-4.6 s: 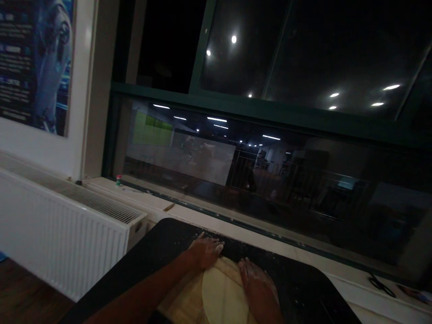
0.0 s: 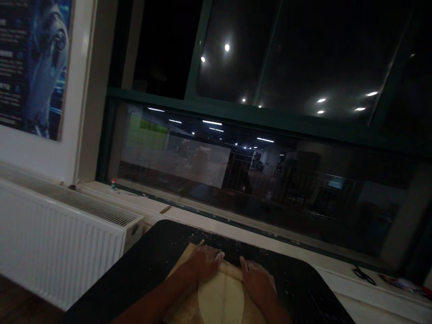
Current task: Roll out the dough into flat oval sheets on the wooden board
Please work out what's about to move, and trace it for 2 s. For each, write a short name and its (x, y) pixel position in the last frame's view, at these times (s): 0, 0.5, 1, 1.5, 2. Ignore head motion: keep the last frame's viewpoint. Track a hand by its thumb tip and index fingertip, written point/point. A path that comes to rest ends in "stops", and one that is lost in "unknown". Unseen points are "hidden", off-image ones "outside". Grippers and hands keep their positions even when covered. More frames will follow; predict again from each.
wooden rolling pin: (231, 269) (231, 270) (229, 288) (235, 285) (232, 299)
left hand: (220, 258)/(223, 253) (218, 260)/(221, 251) (214, 279)/(222, 264) (219, 276)/(228, 261) (218, 284)/(229, 272)
right hand: (243, 260)/(244, 259) (249, 280)/(242, 269) (246, 294)/(242, 279) (257, 297)/(249, 280) (250, 317)/(242, 299)

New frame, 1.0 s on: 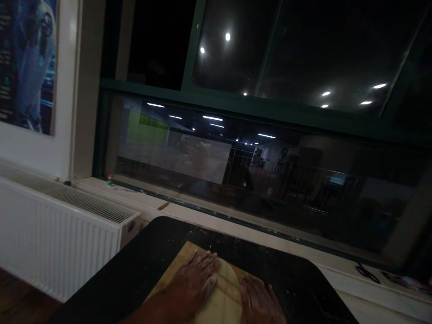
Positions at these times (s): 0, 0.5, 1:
wooden rolling pin: (228, 288) (235, 285) (231, 300)
left hand: (212, 280)/(221, 263) (218, 276)/(227, 260) (216, 285)/(228, 272)
right hand: (246, 293)/(242, 278) (258, 296)/(249, 278) (250, 317)/(241, 298)

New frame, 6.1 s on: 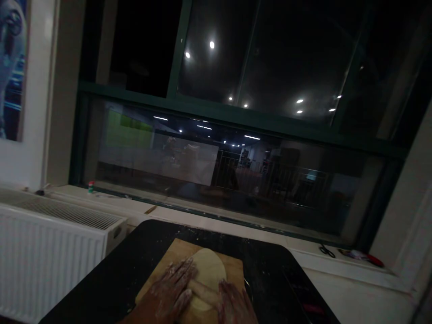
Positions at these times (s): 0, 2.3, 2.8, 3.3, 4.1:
wooden rolling pin: (205, 293) (210, 259) (211, 252) (210, 256) (205, 270)
left hand: (187, 293)/(197, 269) (194, 263)/(202, 255) (202, 230)/(196, 236) (197, 242)/(200, 238) (187, 271)/(197, 260)

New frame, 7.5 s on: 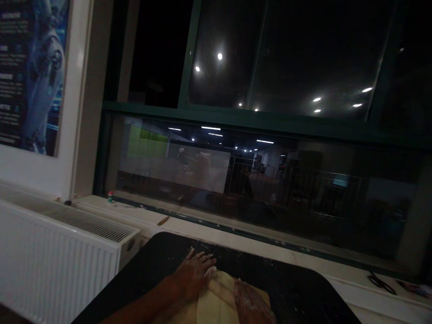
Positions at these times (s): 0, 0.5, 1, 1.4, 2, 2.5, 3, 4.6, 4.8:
wooden rolling pin: (222, 291) (222, 295) (222, 298) (228, 275) outside (226, 285) outside (228, 303) (226, 318)
left hand: (212, 272)/(217, 264) (206, 276)/(213, 269) (207, 286)/(215, 272) (215, 254)/(216, 252) outside/(202, 312) (212, 266)/(218, 255) outside/(202, 310) (214, 275)/(217, 259) (209, 294)/(216, 275)

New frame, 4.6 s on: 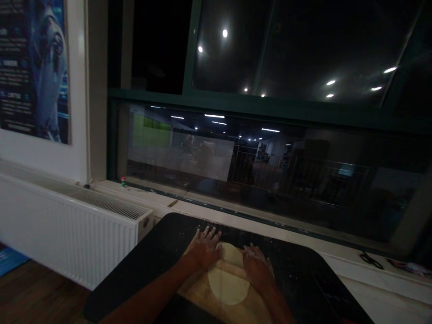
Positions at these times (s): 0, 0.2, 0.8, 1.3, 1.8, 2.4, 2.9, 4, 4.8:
wooden rolling pin: (232, 268) (230, 278) (230, 275) (232, 268) (228, 287) (230, 250) (231, 261) (227, 240) (229, 244)
left hand: (220, 247)/(222, 235) (216, 261)/(222, 246) (215, 260)/(221, 248) (222, 251)/(222, 239) (216, 286)/(225, 263) (220, 236)/(220, 233) (218, 249)/(220, 239) (222, 226)/(220, 222) (217, 234)/(216, 229)

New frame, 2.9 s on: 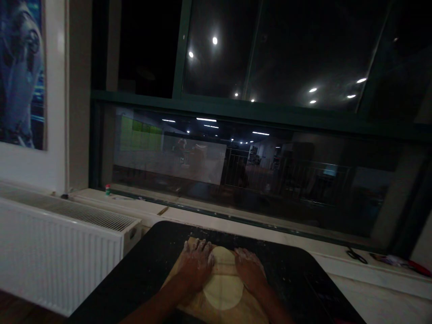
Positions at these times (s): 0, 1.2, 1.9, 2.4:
wooden rolling pin: (225, 269) (220, 246) (223, 251) (223, 267)
left hand: (211, 257)/(213, 246) (215, 233)/(213, 228) (211, 241)/(209, 235) (206, 265)/(211, 254)

